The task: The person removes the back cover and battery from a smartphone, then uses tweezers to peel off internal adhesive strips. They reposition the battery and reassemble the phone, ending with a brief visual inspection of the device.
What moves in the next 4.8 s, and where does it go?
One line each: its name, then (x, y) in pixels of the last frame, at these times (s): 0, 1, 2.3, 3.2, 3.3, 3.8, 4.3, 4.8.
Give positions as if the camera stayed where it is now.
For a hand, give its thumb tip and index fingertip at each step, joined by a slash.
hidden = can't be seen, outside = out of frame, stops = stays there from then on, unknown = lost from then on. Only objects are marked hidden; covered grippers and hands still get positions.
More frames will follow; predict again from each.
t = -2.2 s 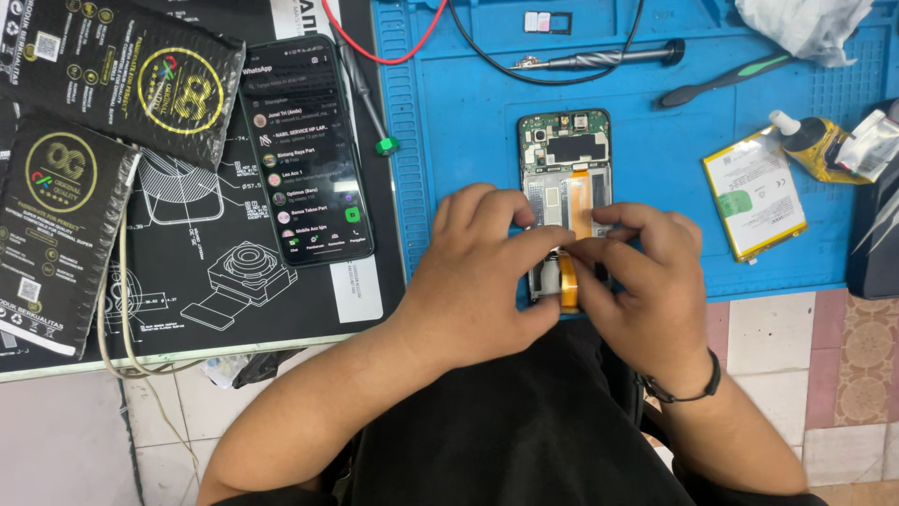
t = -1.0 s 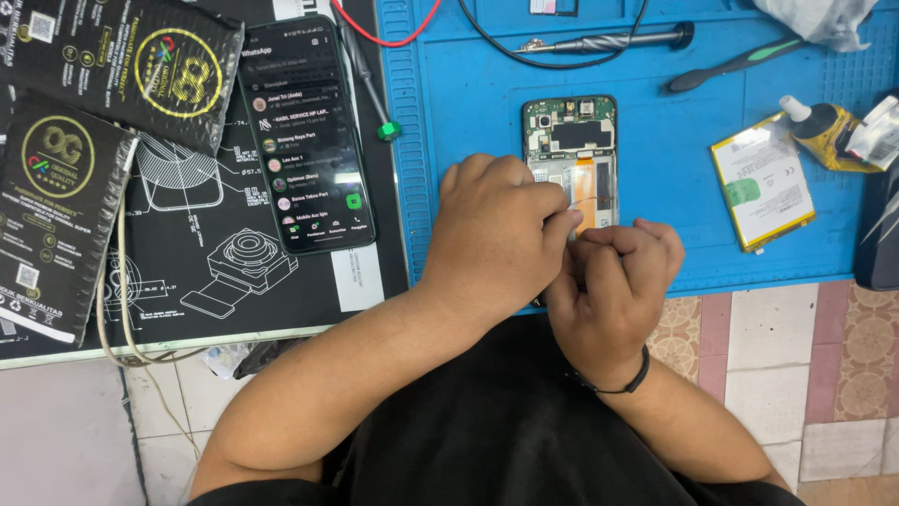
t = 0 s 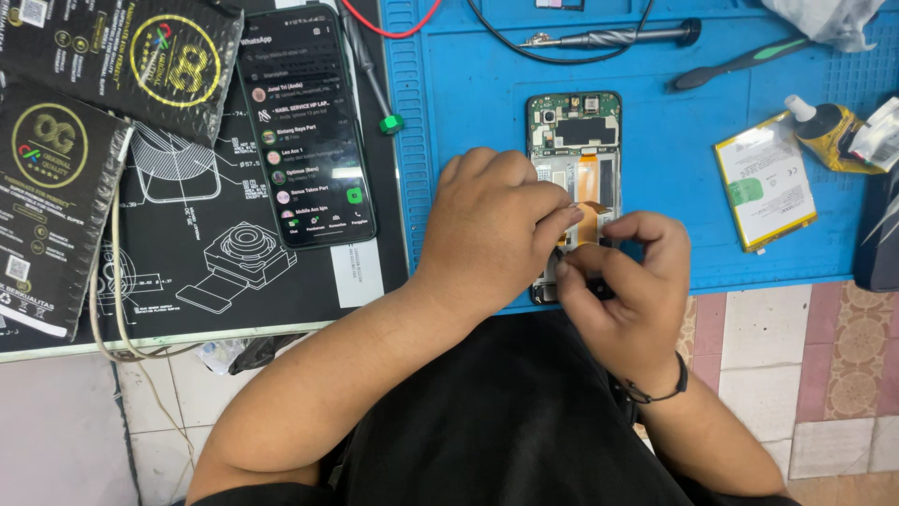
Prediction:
left hand: (577, 214)/(563, 213) (549, 295)/(552, 171) (571, 304)/(555, 202) (572, 303)/(551, 199) (572, 303)/(550, 198) (572, 302)/(552, 199) (569, 302)/(553, 198) (569, 295)/(553, 200)
right hand: (565, 268)/(574, 262) (584, 265)/(556, 257) (596, 212)/(613, 199) (589, 222)/(571, 219) (604, 231)/(600, 214) (571, 245)/(558, 244) (590, 247)/(578, 225) (556, 265)/(546, 250)

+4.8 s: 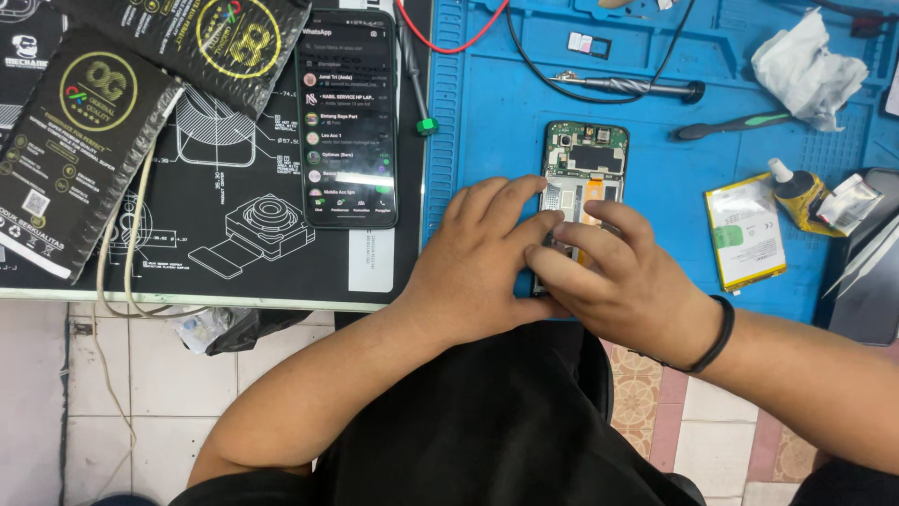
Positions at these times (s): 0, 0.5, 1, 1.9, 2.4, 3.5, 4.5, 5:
thin black adhesive strip: hidden hidden (588, 195) (524, 300) (520, 288) (525, 355) (178, 307) hidden
left hand: (560, 306)/(556, 216) (563, 303)/(554, 212) (572, 310)/(562, 208) (508, 299)/(513, 289) (507, 303)/(514, 290) (511, 366)/(517, 346) (187, 295)/(194, 301) unknown
right hand: (550, 278)/(543, 262) (567, 244)/(558, 227) (590, 201)/(590, 196) (544, 326)/(539, 304) (526, 305)/(543, 297) (532, 344)/(531, 331) (592, 321)/(569, 320) unknown

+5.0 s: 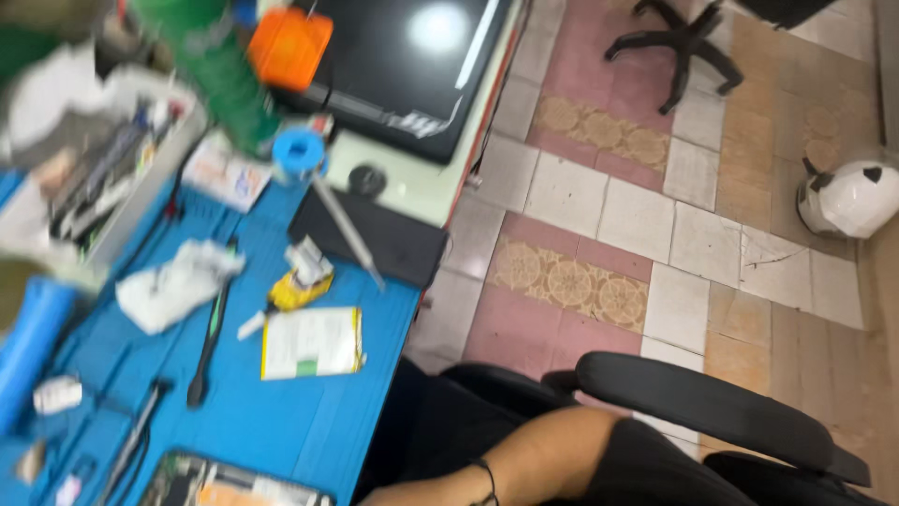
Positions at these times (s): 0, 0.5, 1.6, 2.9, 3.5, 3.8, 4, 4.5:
opened smartphone chassis: (239, 491) (239, 491) (239, 491) (242, 487) (235, 475) (217, 486) (209, 478) outside
black phone display panel: hidden hidden hidden hidden (243, 477) (226, 477) (219, 469) outside

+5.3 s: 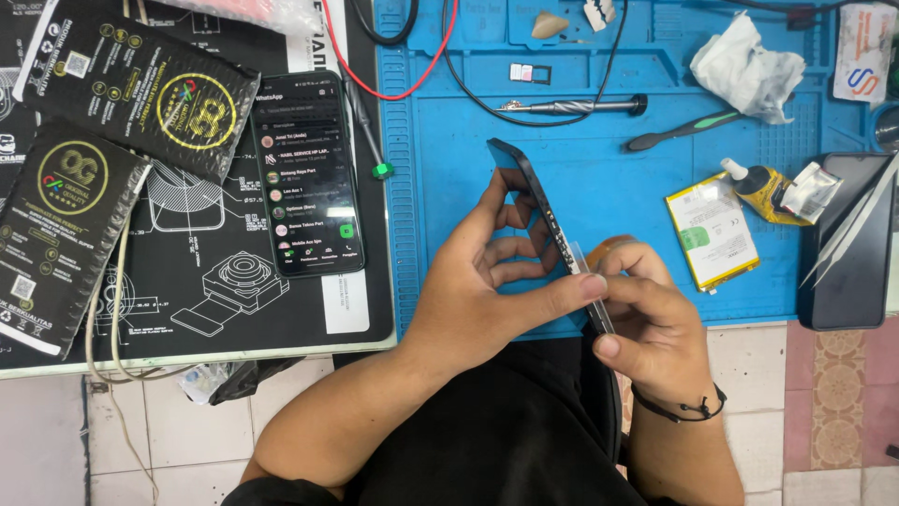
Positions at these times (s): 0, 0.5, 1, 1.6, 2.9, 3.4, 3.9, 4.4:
opened smartphone chassis: (565, 253) (561, 247) (571, 234) (577, 239) (636, 331) (638, 323) (629, 268) (584, 251)
black phone display panel: (551, 250) (548, 246) (534, 238) (533, 239) (588, 378) (574, 381) (562, 323) (513, 267)
left hand: (593, 293)/(544, 173) (585, 295)/(543, 175) (575, 284)/(508, 167) (533, 270)/(483, 168) (561, 415)/(566, 400) (552, 407)/(549, 385) (538, 365)/(546, 328) (526, 341)/(535, 257)
right hand: (602, 346)/(588, 288) (589, 349)/(580, 294) (580, 342)/(583, 282) (605, 330)/(607, 248) (580, 408)/(596, 281) (628, 347)/(635, 243) (562, 371)/(619, 225) (565, 358)/(572, 207)

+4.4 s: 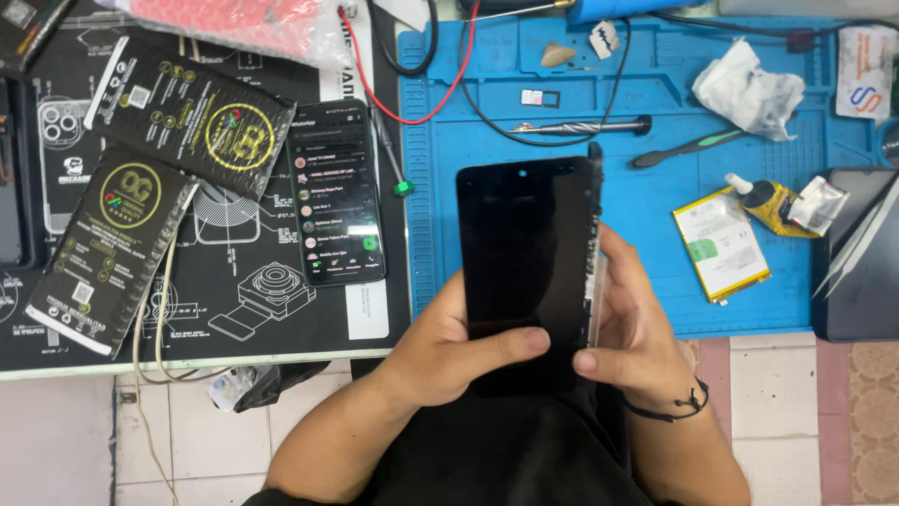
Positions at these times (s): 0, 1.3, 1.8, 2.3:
opened smartphone chassis: (593, 260) (657, 264) (621, 243) (558, 249)
black phone display panel: (525, 274) (460, 276) (151, 131) (140, 134)
left hand: (538, 343)/(546, 265) (473, 319)/(479, 250) (168, 133)/(142, 80) (185, 129)/(187, 142)
right hand: (575, 361)/(582, 220) (711, 347)/(614, 231) (640, 287)/(616, 259) (570, 257)/(558, 209)

